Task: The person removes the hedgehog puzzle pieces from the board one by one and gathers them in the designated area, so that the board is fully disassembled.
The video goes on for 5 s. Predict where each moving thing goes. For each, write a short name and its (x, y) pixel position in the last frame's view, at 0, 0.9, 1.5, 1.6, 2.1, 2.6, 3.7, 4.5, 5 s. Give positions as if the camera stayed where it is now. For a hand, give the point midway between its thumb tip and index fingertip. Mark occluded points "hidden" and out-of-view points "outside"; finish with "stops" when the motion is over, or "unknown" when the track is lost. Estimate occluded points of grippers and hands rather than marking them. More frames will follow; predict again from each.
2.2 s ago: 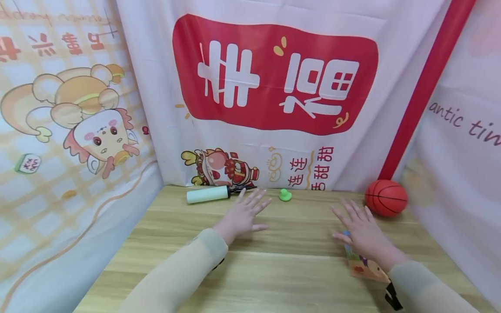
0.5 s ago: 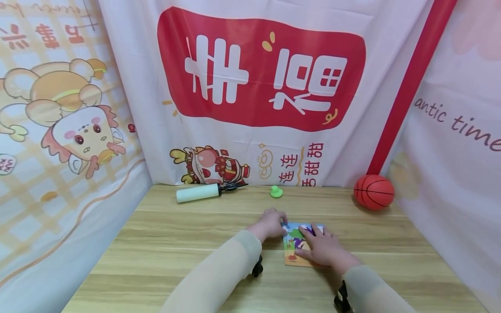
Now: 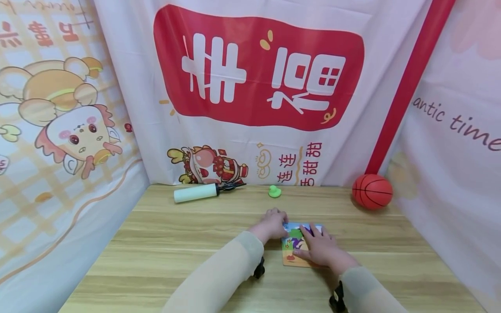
blue and green corner puzzle piece: (290, 230) (290, 230) (290, 230) (290, 230) (291, 229) (290, 226) hidden hidden (204, 219)

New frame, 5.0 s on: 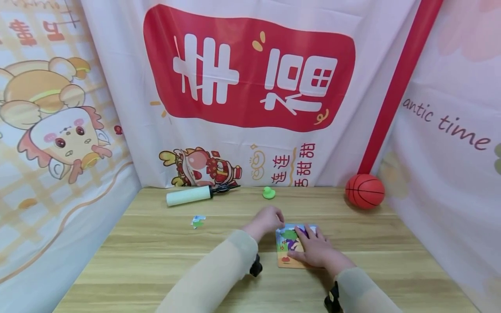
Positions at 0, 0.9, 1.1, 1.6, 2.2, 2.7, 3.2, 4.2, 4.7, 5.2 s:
green and purple edge puzzle piece: (297, 231) (297, 231) (297, 231) (297, 231) (295, 224) (248, 212) (227, 220) stops
left hand: (278, 224) (288, 234) (288, 233) (287, 231) (281, 220) (237, 211) (213, 214) (237, 212) (290, 230) (303, 238)
right hand: (288, 239) (299, 240) stops

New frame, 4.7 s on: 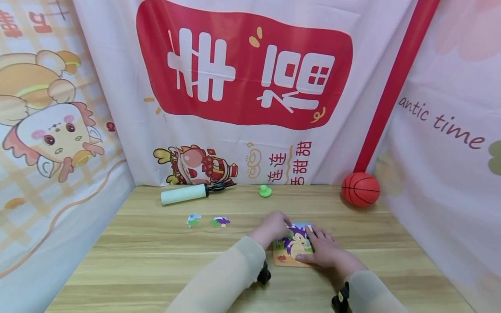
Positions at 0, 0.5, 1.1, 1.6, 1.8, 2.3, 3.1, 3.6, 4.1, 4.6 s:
blue, white and pink corner puzzle piece: (306, 230) (306, 230) (306, 230) (308, 230) (306, 229) (273, 217) (252, 221) stops
left hand: (287, 229) (300, 236) (300, 236) (299, 233) (297, 231) (267, 220) (246, 221) (273, 235) (276, 242) (277, 242)

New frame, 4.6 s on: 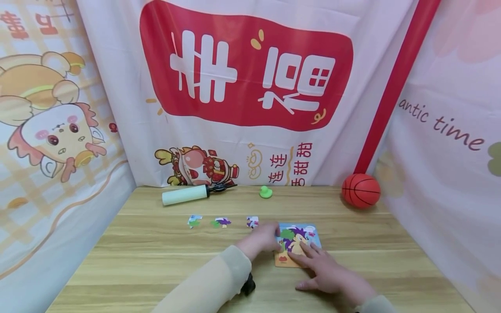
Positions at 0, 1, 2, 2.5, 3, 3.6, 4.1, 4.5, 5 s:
puzzle piece with grass and purple spines: (284, 244) (284, 244) (283, 241) (282, 235) (245, 228) (188, 242) stops
left hand: (278, 243) (277, 242) (275, 234) (273, 227) (234, 222) (178, 233) (176, 235) (188, 224) (248, 224)

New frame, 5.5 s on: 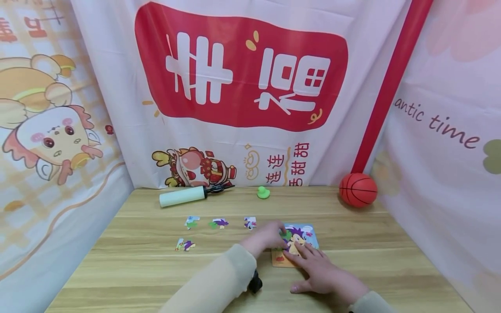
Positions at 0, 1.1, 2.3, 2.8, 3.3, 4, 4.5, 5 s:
beige hedgehog face puzzle piece: (294, 243) (294, 243) (294, 243) (296, 243) (280, 232) (229, 237) (214, 245) (215, 247)
left hand: (283, 240) (290, 243) (289, 242) (287, 236) (269, 222) (222, 227) (208, 236) (208, 237)

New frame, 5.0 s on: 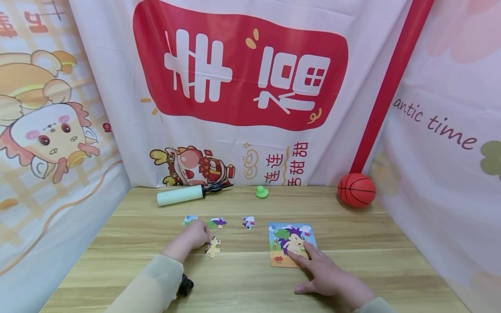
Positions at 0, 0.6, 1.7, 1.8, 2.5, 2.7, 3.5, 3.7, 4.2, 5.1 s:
beige, blue and green edge puzzle piece: (306, 243) (306, 243) (306, 243) (306, 243) (306, 243) (306, 243) (306, 245) (306, 244) (305, 243) (249, 234)
left hand: (206, 237) (246, 230) (299, 243) (299, 243) (298, 242) (298, 241) (297, 236) (297, 236) (296, 234) (243, 226)

